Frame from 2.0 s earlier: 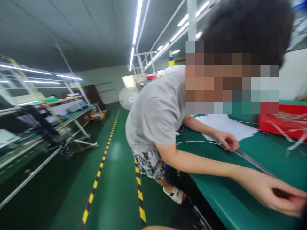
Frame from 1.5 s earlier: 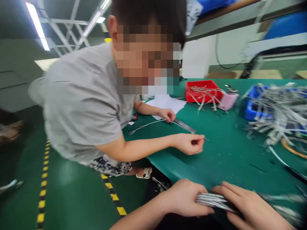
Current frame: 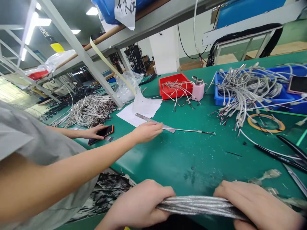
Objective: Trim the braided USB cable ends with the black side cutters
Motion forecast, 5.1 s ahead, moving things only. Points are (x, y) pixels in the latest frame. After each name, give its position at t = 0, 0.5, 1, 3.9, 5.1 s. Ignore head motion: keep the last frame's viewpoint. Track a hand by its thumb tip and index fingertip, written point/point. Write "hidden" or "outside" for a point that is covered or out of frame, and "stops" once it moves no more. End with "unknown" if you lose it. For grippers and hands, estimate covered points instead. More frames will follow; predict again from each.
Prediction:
bundle of braided USB cables: (197, 206) (192, 192) (186, 180) (217, 151) (217, 151)
pink-cased smartphone: (298, 84) (298, 84) (298, 84) (298, 63) hidden
white charging cable: (266, 149) (266, 149) (266, 149) (238, 138) outside
left hand: (166, 210)/(170, 215) (158, 177)/(162, 183) (158, 169)/(159, 169) (304, 77)/(298, 61) unknown

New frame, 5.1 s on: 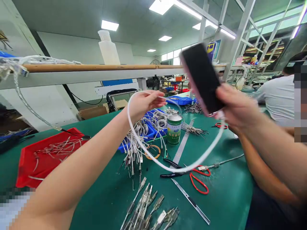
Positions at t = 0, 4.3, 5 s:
bundle of braided USB cables: (144, 216) outside outside
left hand: (158, 94)/(163, 98) outside outside
right hand: (207, 87)/(198, 87) outside/(186, 229) outside/(193, 229)

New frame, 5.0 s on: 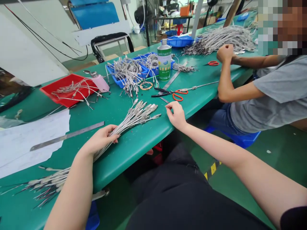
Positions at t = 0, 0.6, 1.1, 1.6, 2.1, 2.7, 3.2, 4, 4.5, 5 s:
bundle of braided USB cables: (106, 142) (106, 145) (106, 146) (107, 143) (104, 147) (110, 148) (119, 145) (117, 149) stops
left hand: (121, 135)/(122, 130) (123, 137)/(123, 131) (124, 138)/(123, 132) (122, 136)/(122, 131) (119, 138)/(122, 133) (119, 139)/(122, 136) (112, 148)/(123, 139) (117, 150)/(124, 144) unknown
right hand: (164, 108)/(166, 108) (168, 108)/(167, 109) (167, 111)/(165, 110) (168, 107)/(168, 108) (163, 110)/(167, 110) (165, 108)/(163, 107) (154, 98)/(155, 97) (90, 99)/(91, 98) (77, 99)/(77, 93) (78, 102)/(76, 97)

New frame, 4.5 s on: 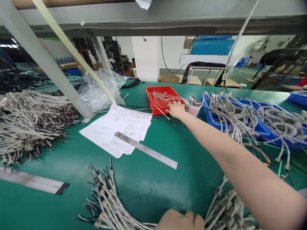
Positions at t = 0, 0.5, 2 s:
short steel ruler: (146, 150) (146, 150) (143, 129)
right hand: (167, 110)/(170, 105) (167, 115)/(169, 109) (162, 139)/(164, 136)

